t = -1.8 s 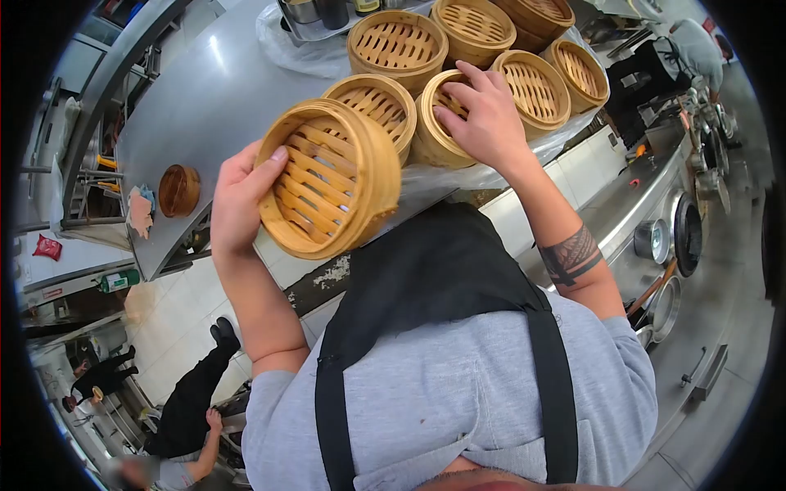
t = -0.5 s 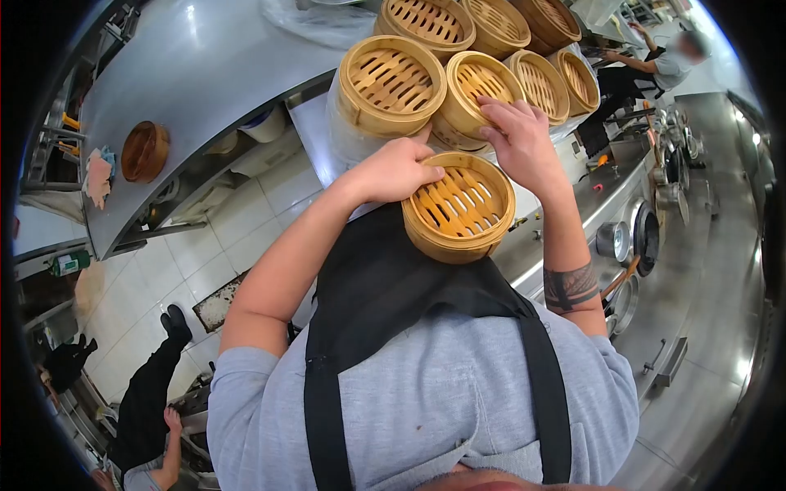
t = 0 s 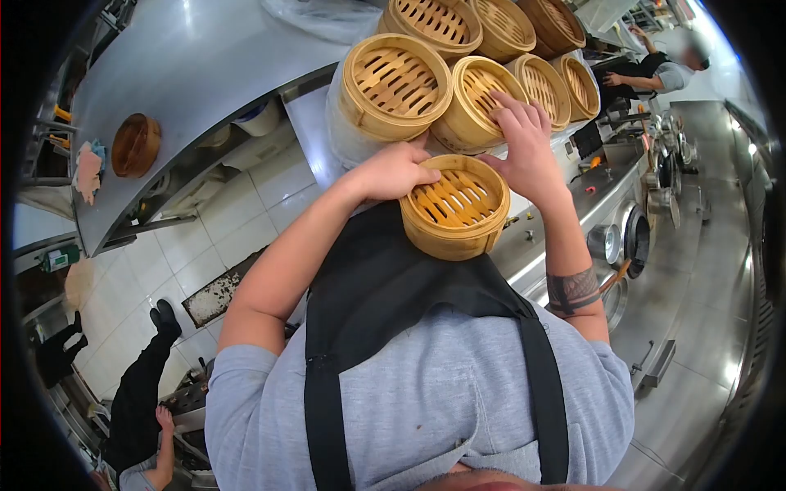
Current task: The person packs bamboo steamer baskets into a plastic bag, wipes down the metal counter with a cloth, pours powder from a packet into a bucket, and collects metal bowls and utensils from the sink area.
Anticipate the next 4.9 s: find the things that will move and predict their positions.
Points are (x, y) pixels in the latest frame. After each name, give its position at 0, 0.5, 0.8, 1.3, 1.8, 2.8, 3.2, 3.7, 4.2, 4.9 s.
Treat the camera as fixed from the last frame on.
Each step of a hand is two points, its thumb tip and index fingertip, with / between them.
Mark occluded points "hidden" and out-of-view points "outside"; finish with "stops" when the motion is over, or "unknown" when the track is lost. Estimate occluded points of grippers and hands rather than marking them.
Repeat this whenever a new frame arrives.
golden bamboo steamer basket: (454, 206) (448, 207) (449, 215) (441, 223) (411, 183) (395, 174) stops
dark brown bamboo steamer basket: (135, 145) (135, 145) (135, 145) (135, 145) (135, 145) (129, 147) (112, 181) (269, 278) (297, 302) (261, 226)
large clear plastic bag: (359, 145) (359, 145) (359, 145) (359, 145) (391, 206) (331, 214) stops
left hand: (435, 173)/(434, 172) (427, 175)/(419, 178) (429, 183)/(420, 187) (424, 189)/(412, 195) (414, 236)/(413, 220) (150, 155)/(133, 153) (135, 187)/(127, 195) (274, 274)/(263, 273) (303, 300)/(295, 302) (303, 288)/(299, 294)
right hand: (490, 144)/(499, 118) (491, 154)/(503, 132) (484, 150)/(495, 129) (478, 260)/(475, 212) (437, 179)/(420, 152) (446, 204)/(439, 188) (443, 214)/(438, 203) (273, 315)/(210, 289) (245, 307)/(215, 280) (412, 149)/(371, 124)

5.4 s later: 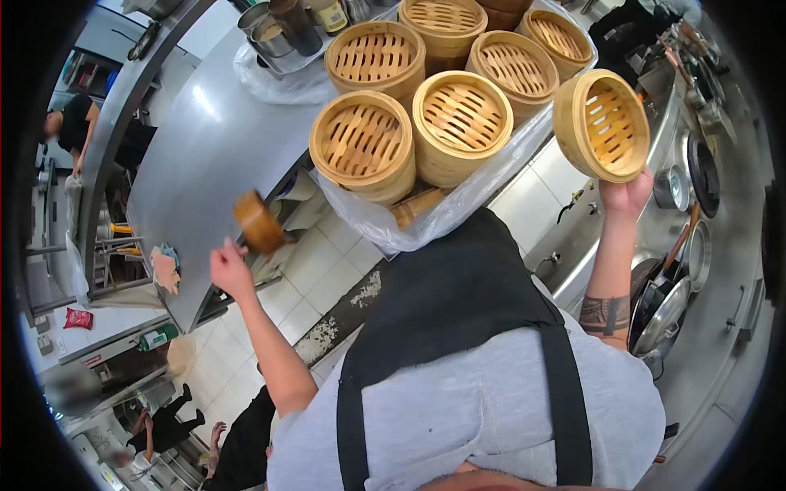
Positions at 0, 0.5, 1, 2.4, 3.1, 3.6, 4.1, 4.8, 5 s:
dark brown bamboo steamer basket: (258, 222) (317, 187) (285, 239) (483, 172) stops
pale bamboo steamer basket: (602, 126) (582, 151) (539, 171) (518, 254) (552, 174) (426, 213) (426, 212) (470, 194) (468, 193)
large clear plastic bag: (430, 223) (430, 223) (430, 223) (467, 233) (469, 221) (473, 237) (469, 221) (493, 222) (508, 213)
left hand: (234, 236)/(238, 249) (296, 207)/(315, 185) (290, 255)/(285, 242) (434, 250)/(441, 245) (469, 260)/(476, 252) (458, 271)/(455, 265) (444, 252)/(444, 246) (471, 215)/(473, 195) (483, 209)/(487, 196)
right hand: (643, 150)/(632, 123) (604, 145)/(578, 127) (571, 121)/(539, 92) (500, 239)/(495, 231) (595, 151)/(571, 131) (413, 199)/(410, 192) (525, 204)/(532, 204) (566, 153)/(562, 158) (561, 153)/(556, 156)

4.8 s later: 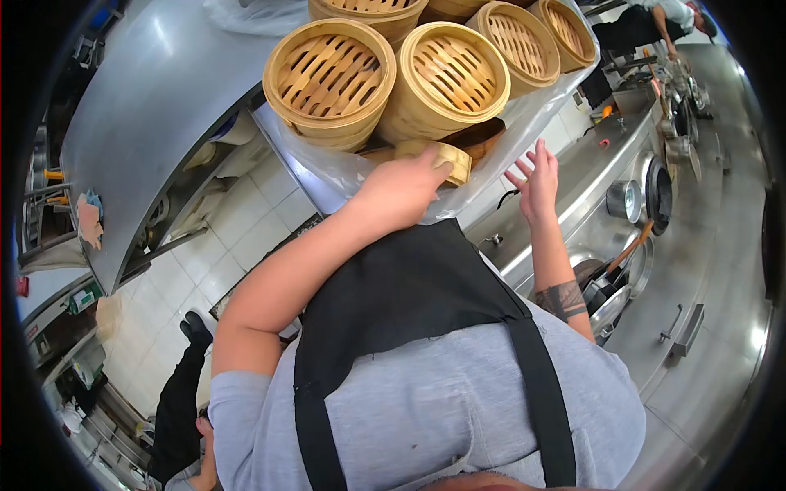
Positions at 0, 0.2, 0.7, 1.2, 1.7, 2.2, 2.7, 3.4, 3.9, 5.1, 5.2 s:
large clear plastic bag: (461, 196) (475, 190) (480, 171) (433, 151) (419, 179) (399, 147) (405, 144) (405, 144) (428, 148) (421, 150) (416, 151)
left hand: (438, 186)/(444, 163) (450, 180)/(456, 167) (456, 182)/(452, 169) (255, 114)/(262, 105) (289, 154)/(305, 150) (176, 108)/(178, 105) (295, 207)/(297, 209) (339, 222)/(308, 211) (367, 163)/(343, 140) (371, 178)/(332, 167) (375, 181)/(334, 171)
right hand: (548, 142)/(539, 145) (541, 140)/(532, 141) (528, 148)/(512, 150) (610, 108)/(597, 103) (502, 140)/(465, 137) (523, 158)/(498, 163) (518, 159)/(500, 169) (494, 133)/(483, 135) (468, 136)/(459, 127) (529, 101)/(506, 92) (527, 106)/(503, 97)

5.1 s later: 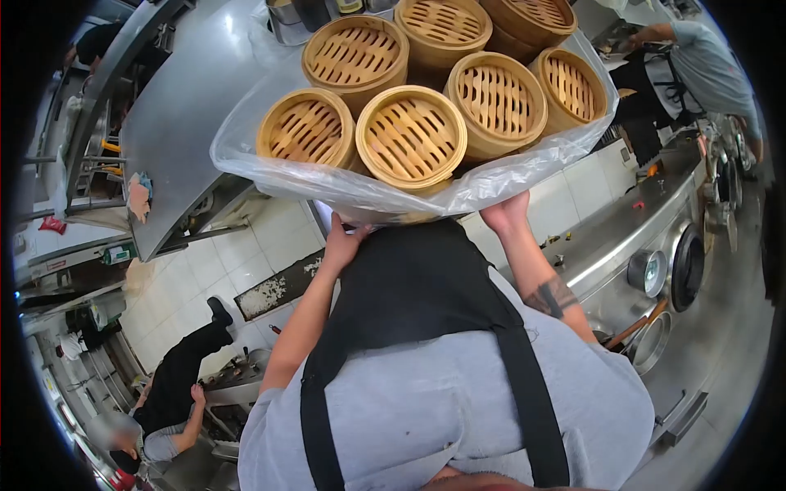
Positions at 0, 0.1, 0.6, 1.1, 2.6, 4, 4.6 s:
large clear plastic bag: (411, 204) (408, 204) (396, 159) stops
pink cloth: (138, 198) (138, 198) (138, 198) (138, 198) (142, 191) (183, 164) (205, 173)
blue and white cloths: (146, 184) (146, 184) (146, 184) (146, 184) (157, 181) (157, 184) (143, 247)
left hand: (368, 221)/(340, 205) (369, 225)/(341, 209) (339, 256)/(307, 234) (276, 292)/(271, 287) (134, 198)/(130, 197) (131, 196)/(126, 193) (121, 252)/(115, 251)
right hand: (524, 163)/(500, 153) (522, 169)/(498, 158) (431, 220)/(419, 199) (409, 257)/(410, 253) (245, 216)/(257, 213) (151, 186)/(149, 179) (178, 188)/(170, 178)

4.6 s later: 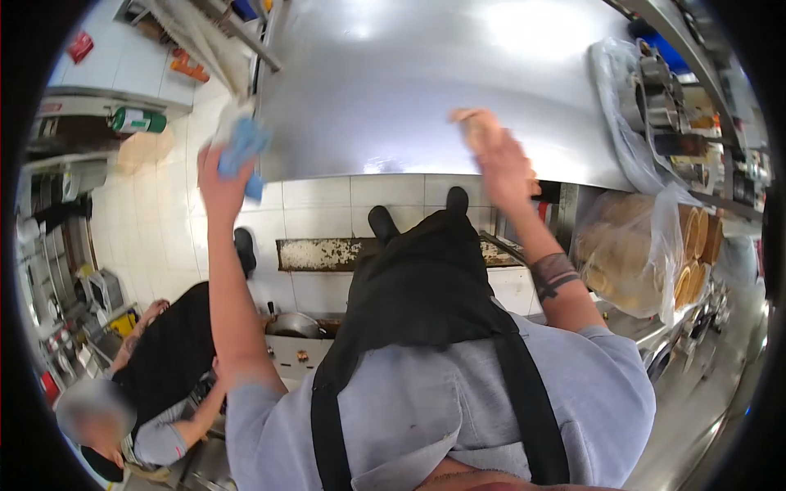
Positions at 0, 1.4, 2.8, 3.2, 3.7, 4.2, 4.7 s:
pink cloth: (491, 145) (548, 122) (374, 72) (374, 72) hidden hidden hidden
blue and white cloths: (244, 147) (330, 110) (343, 104) (343, 104) hidden hidden hidden
left hand: (249, 155)/(228, 143) (373, 160)/(347, 134) (323, 326)/(324, 327) (276, 297)/(275, 294) (190, 266)/(195, 267) (153, 259)/(158, 262) (131, 263)/(137, 266)
right hand: (491, 152)/(488, 128) (561, 137)/(562, 122) (296, 271)/(292, 251) (220, 237)/(225, 229) (105, 180)/(105, 190) (211, 148)/(216, 142) (129, 151)/(134, 149)

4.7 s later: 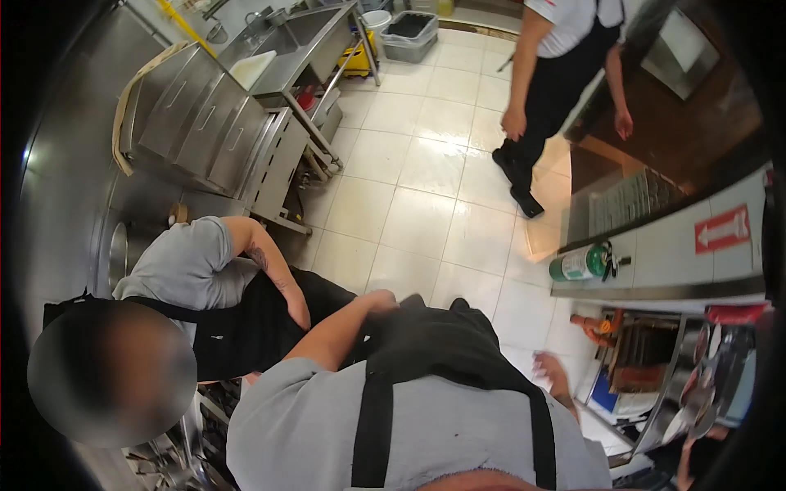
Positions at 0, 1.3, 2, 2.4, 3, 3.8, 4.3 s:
string mop with green clamp and metal handle: hidden (355, 4) (355, 4) (355, 4) outside outside outside
left hand: (398, 304)/(392, 301) (373, 110)/(372, 117) (361, 66)/(361, 73) (358, 29)/(359, 33) (371, 12)/(373, 16) (376, 20)/(378, 24) (390, 28)/(391, 31)
right hand: (534, 354)/(533, 353) (505, 126)/(509, 128) (431, 28)/(434, 32) (421, 22)/(424, 26) outside outside outside

